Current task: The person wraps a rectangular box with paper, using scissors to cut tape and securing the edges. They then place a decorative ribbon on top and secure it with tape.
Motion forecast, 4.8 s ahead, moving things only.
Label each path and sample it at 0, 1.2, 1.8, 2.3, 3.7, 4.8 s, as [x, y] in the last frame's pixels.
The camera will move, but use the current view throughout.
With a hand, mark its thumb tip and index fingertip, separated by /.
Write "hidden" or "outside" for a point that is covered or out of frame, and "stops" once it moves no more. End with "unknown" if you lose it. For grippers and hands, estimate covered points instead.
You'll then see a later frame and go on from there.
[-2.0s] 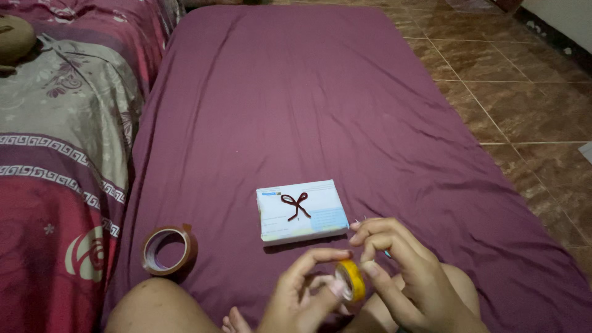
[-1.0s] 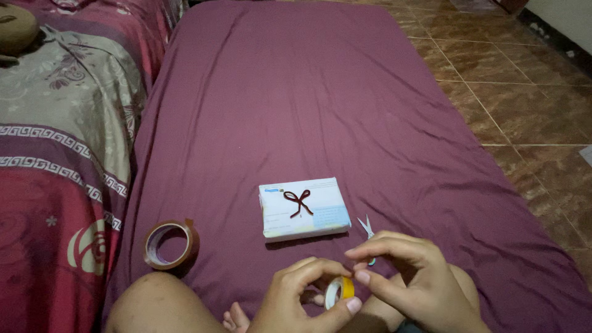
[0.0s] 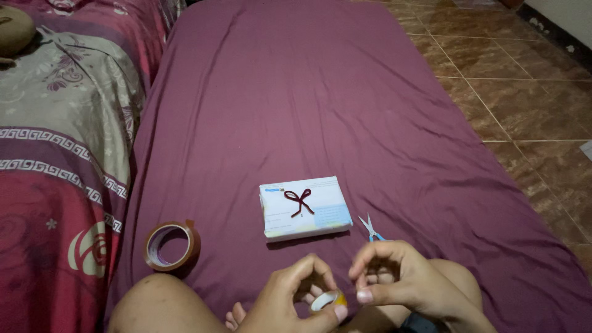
small yellow tape roll: [328, 303] [275, 228] hidden hidden hidden hidden
left hand: [339, 310]/[331, 293] [290, 224]/[284, 221] [299, 238]/[301, 207] [301, 238]/[299, 207] [297, 241]/[301, 206] [293, 223]/[287, 222]
right hand: [361, 298]/[357, 280] [319, 209]/[319, 197] [311, 206]/[308, 199] [314, 205]/[312, 195] [310, 213]/[310, 207] [311, 215]/[314, 211]

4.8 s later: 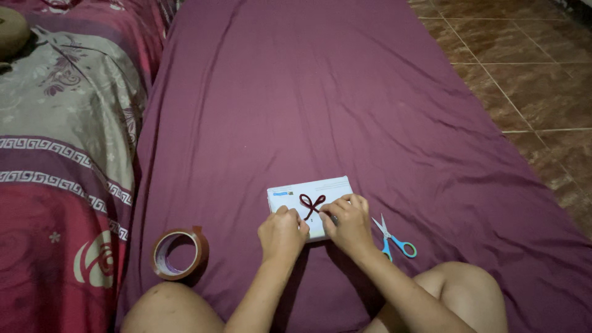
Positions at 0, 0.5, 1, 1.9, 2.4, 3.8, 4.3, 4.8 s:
left hand: [303, 223]/[296, 222] [303, 220]/[296, 221] [304, 208]/[306, 198] [305, 208]/[303, 205] [305, 206]/[304, 205] [309, 224]/[315, 211] [312, 222]/[311, 205] [309, 221]/[304, 205]
right hand: [321, 215]/[324, 211] [319, 214]/[322, 211] [319, 209]/[317, 201] [320, 204]/[321, 198] [323, 218]/[320, 211] [321, 209]/[315, 200] [319, 196]/[322, 191] [321, 207]/[318, 202]

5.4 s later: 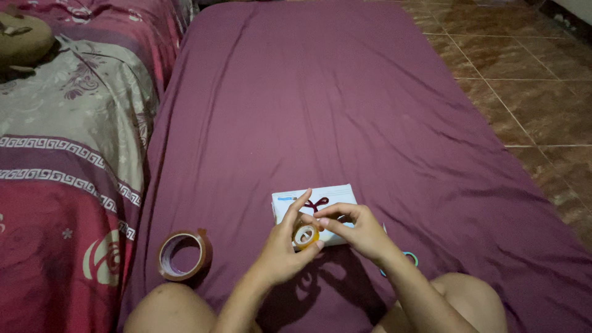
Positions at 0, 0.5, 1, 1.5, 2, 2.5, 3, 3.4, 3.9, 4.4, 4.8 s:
small yellow tape roll: [306, 237] [308, 248] [294, 243] [290, 213] [295, 211] [298, 210] [298, 205] [297, 204] [295, 203] [285, 209] [283, 208]
left hand: [319, 245]/[308, 189] [322, 260]/[315, 201] [311, 242]/[293, 252] [304, 206]/[291, 214] [310, 209]/[292, 211] [306, 211]/[294, 212] [312, 213]/[292, 209] [312, 214]/[292, 208] [309, 209]/[289, 206] [293, 213]/[277, 212] [293, 214]/[276, 206]
right hand: [322, 223]/[317, 217] [322, 238]/[324, 238] [330, 225]/[330, 230] [334, 205]/[329, 209] [325, 206]/[332, 209] [324, 208]/[333, 212] [322, 210]/[332, 212] [324, 215]/[346, 209] [320, 221]/[313, 210] [321, 226]/[314, 210] [318, 226]/[310, 208]

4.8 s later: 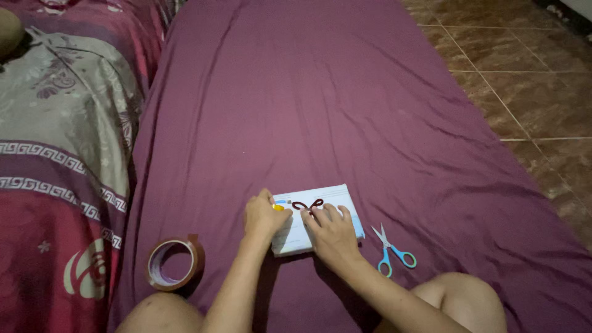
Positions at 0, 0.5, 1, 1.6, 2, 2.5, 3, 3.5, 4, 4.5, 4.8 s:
small yellow tape roll: [278, 207] [276, 208] [279, 204] hidden hidden hidden hidden hidden hidden [214, 248] [214, 248]
blue-handled scissors: [389, 251] [389, 251] [384, 244] [387, 250] [317, 243] [297, 234] [297, 236] [347, 251] [395, 242] [401, 253] [401, 253]
left hand: [288, 213]/[270, 205] [287, 213]/[272, 206] [286, 209]/[276, 200] [287, 209]/[276, 206] [286, 203]/[280, 208] [286, 202]/[274, 209] [284, 202]/[276, 212] [253, 212]/[248, 218] [234, 222]/[224, 211] [300, 224]/[297, 212] [276, 219]/[262, 206]
right hand: [314, 226]/[305, 208] [309, 227]/[298, 211] [383, 250]/[393, 236] [387, 267]/[401, 248] [329, 241]/[314, 255] [308, 227]/[290, 244] [303, 233]/[289, 243] [353, 248]/[338, 246] [384, 249]/[399, 245] [309, 221]/[308, 205] [343, 208]/[349, 195]

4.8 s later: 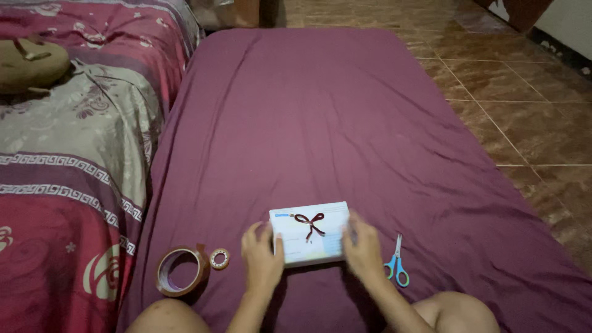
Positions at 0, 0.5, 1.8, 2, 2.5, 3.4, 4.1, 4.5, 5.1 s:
paper-wrapped rectangular box: [311, 233] [318, 213] [341, 183] [341, 188] [352, 184] [333, 203] [327, 243] [336, 199] [330, 186]
dark red ribbon bow: [311, 224] [314, 206] [332, 172] [335, 176] [322, 181] hidden [338, 216] [349, 182] [331, 161]
left hand: [279, 235]/[266, 222] [284, 200]/[277, 196] [251, 193]/[268, 164] [273, 196]/[268, 162] [300, 199]/[289, 185] [298, 190]/[329, 185] [300, 220]/[310, 183] [253, 188]/[260, 174] [280, 187]/[261, 167]
right hand: [344, 227]/[351, 214] [346, 210]/[345, 206] [432, 192]/[390, 163] [401, 196]/[392, 173] [365, 204]/[409, 174] [371, 216]/[390, 187] [390, 191]/[364, 200] [399, 189]/[377, 187] [368, 212]/[367, 189]

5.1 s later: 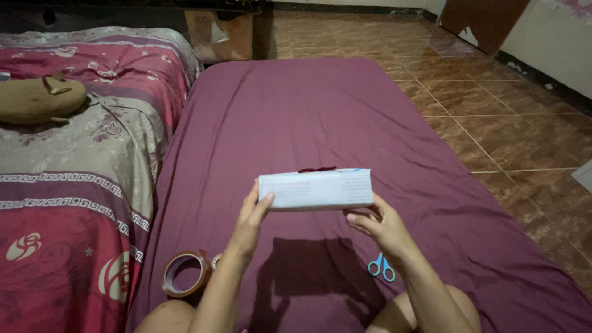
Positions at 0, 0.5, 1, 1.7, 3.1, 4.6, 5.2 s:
paper-wrapped rectangular box: [315, 189] [316, 185] [316, 181] [329, 180] [360, 181] [312, 170] [309, 184]
dark red ribbon bow: [317, 169] hidden hidden hidden [344, 170] [307, 167] [307, 174]
left hand: [273, 195]/[256, 180] [274, 190]/[259, 166] [286, 193]/[258, 168] [288, 190]/[272, 176] [351, 239]/[351, 214] [266, 159]/[268, 152] [268, 162]/[281, 176]
right hand: [354, 214]/[353, 195] [362, 190]/[361, 191] [364, 178]/[368, 168] [292, 222]/[306, 175] [371, 191]/[329, 182] [363, 160]/[351, 150] [356, 165]/[341, 167]

